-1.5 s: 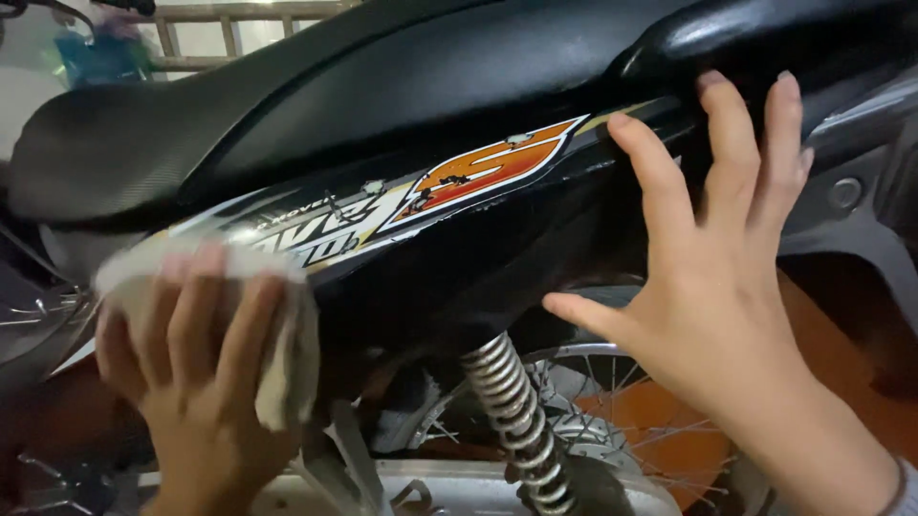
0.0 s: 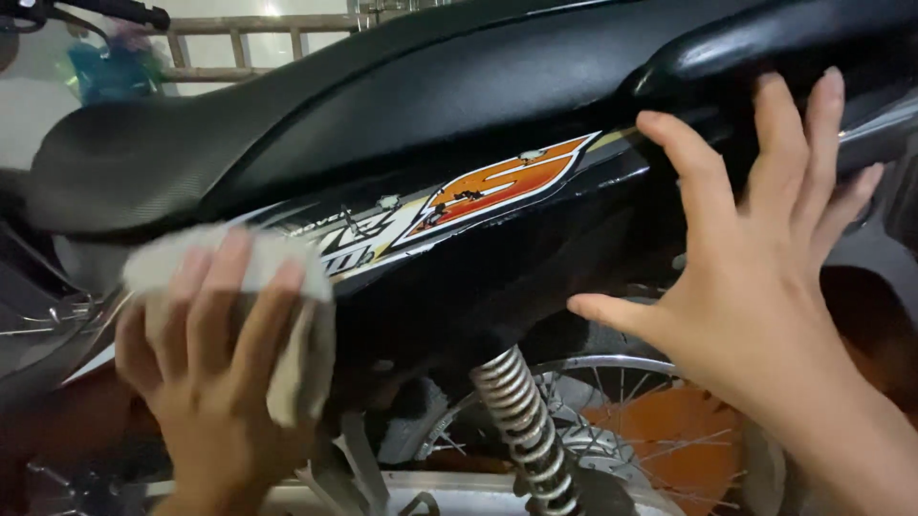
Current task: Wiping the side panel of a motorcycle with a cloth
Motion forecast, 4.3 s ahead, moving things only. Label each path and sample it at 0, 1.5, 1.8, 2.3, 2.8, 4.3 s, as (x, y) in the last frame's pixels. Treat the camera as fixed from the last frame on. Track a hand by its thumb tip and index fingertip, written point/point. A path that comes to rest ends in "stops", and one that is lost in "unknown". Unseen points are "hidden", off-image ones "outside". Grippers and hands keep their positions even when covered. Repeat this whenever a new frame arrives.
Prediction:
off-white folded cloth: (232, 305) (257, 283) (221, 300) (340, 282) (304, 313) (312, 280)
left hand: (317, 326)/(298, 277) (322, 314)/(307, 237) (287, 298)/(256, 258) (441, 316)/(416, 241) (396, 345)/(388, 288) (377, 324)/(374, 236)
right hand: (579, 316)/(645, 127) (586, 315)/(669, 120) (580, 314)/(650, 133) stops

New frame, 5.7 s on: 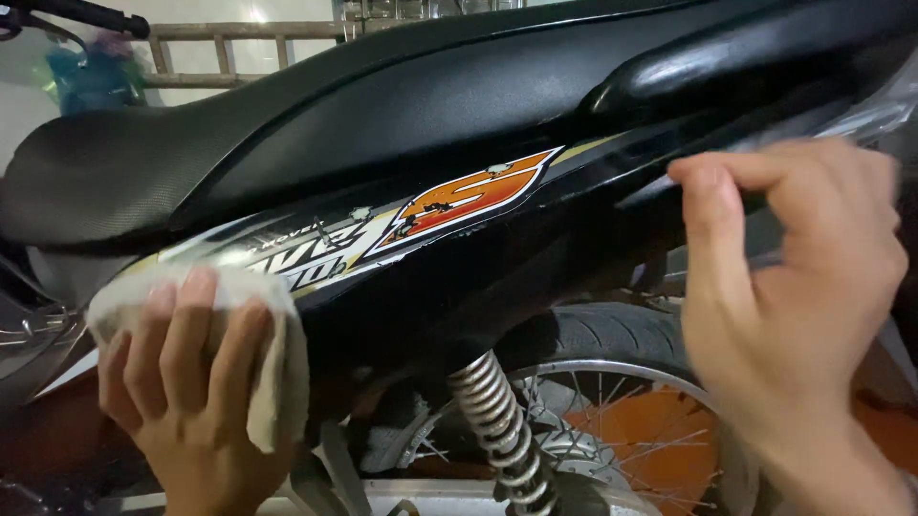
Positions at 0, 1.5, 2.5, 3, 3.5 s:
off-white folded cloth: (204, 341) (220, 355) (293, 296) (247, 301) (206, 389)
left hand: (291, 371)/(260, 311) (314, 387)/(286, 328) (357, 331)/(353, 281) (330, 347)/(313, 277) (301, 389)/(269, 356)
right hand: (716, 154)/(690, 181) (540, 299)/(625, 147) (537, 311)/(618, 141) stops

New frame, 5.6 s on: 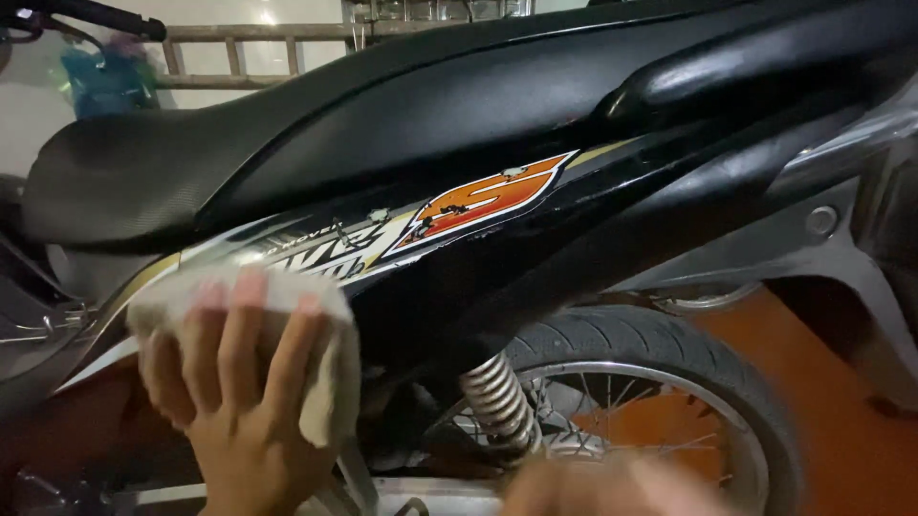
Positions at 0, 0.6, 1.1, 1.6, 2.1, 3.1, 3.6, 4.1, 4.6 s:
off-white folded cloth: (247, 341) (241, 363) (247, 359) (251, 292) (374, 243) (725, 216) (726, 225) (741, 222) (854, 156)
left hand: (344, 371)/(312, 307) (333, 383)/(307, 339) (328, 381)/(312, 330) (334, 337)/(314, 254) (398, 273)/(378, 169) (281, 282)/(275, 219) (281, 285)/(273, 220) (280, 282)/(271, 220) (289, 281)/(273, 221)
right hand: (535, 471)/(505, 510) (566, 303)/(644, 156) (549, 317)/(622, 149) (549, 313)/(618, 147) (547, 263)/(506, 225) (603, 237)/(695, 157) (638, 239)/(754, 166) (654, 239)/(770, 165) (769, 183)/(822, 127)

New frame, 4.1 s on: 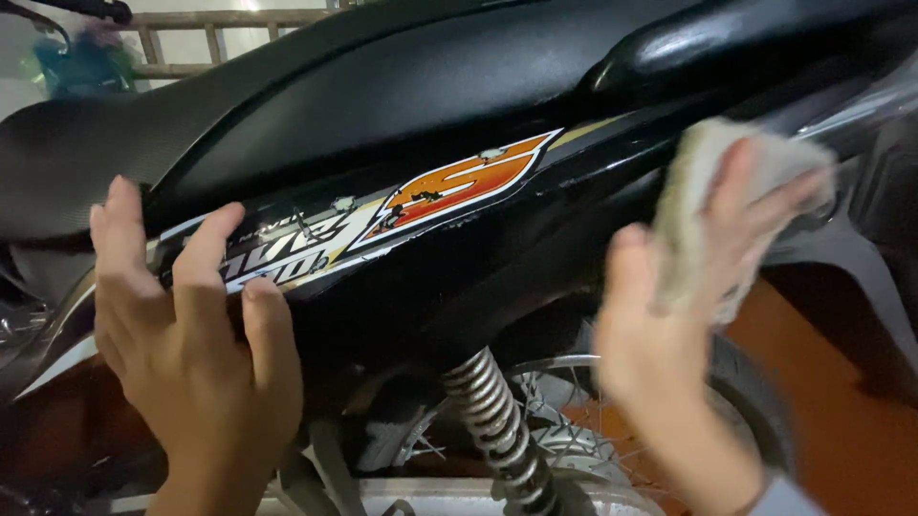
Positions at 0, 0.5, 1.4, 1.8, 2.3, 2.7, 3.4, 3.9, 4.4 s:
off-white folded cloth: (739, 208) (859, 136) (844, 148) (797, 160) (714, 162) (646, 195) (565, 234) (548, 234) (518, 247)
right hand: (647, 228)/(769, 146) (769, 166)/(824, 105) (747, 174)/(815, 142) (692, 198)/(741, 160) (574, 229)/(640, 129) (533, 281)/(580, 180) (474, 370)/(507, 235) (476, 327)/(500, 212) (461, 329)/(481, 209)

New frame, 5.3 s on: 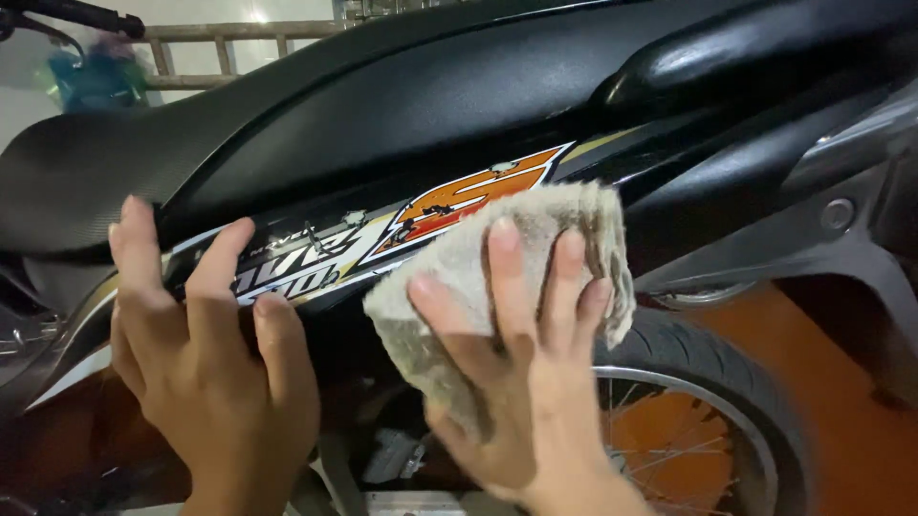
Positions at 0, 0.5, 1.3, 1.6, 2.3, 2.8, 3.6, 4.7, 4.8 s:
off-white folded cloth: (502, 294) (613, 223) (635, 272) (729, 244) (734, 183) (759, 178) (746, 183) (513, 282) (634, 225)
right hand: (496, 331)/(537, 224) (541, 310)/(565, 201) (555, 304)/(651, 231) (627, 254)/(781, 166) (599, 238)/(678, 135) (620, 248)/(720, 129) (603, 255)/(673, 149) (467, 362)/(473, 254) (556, 314)/(568, 211)

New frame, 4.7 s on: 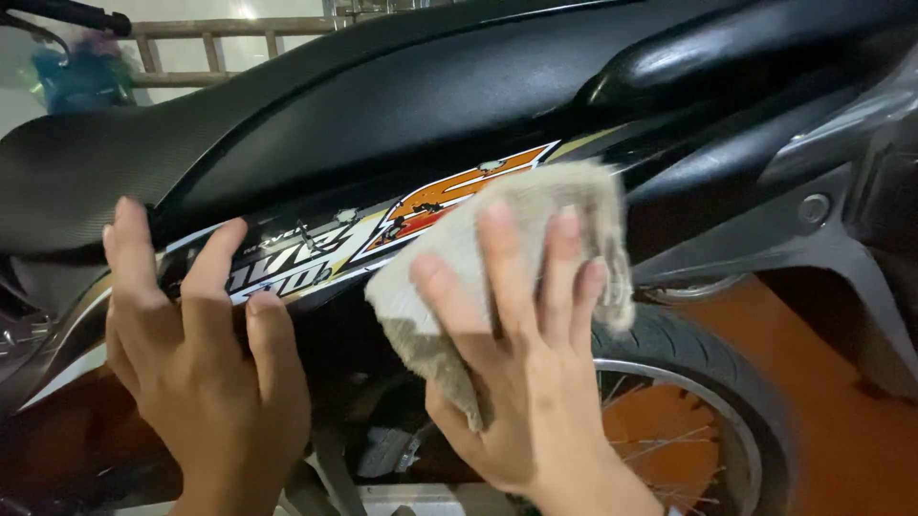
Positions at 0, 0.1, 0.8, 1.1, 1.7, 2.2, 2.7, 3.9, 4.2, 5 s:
off-white folded cloth: (502, 272) (615, 216) (651, 216) (748, 193) (574, 233) (434, 206) hidden (189, 380) (176, 404) (186, 388)
left hand: (251, 296)/(234, 229) (250, 296)/(236, 229) (247, 299)/(236, 233) (248, 298)/(238, 230) (296, 304)/(279, 238) unknown
right hand: (459, 351)/(463, 246) (543, 303)/(553, 203) (553, 291)/(612, 183) (614, 246)/(712, 153) (470, 311)/(543, 179) (516, 401)/(526, 213) (520, 277)/(581, 144) (506, 314)/(581, 137) (513, 323)/(586, 138) (515, 329)/(582, 145)

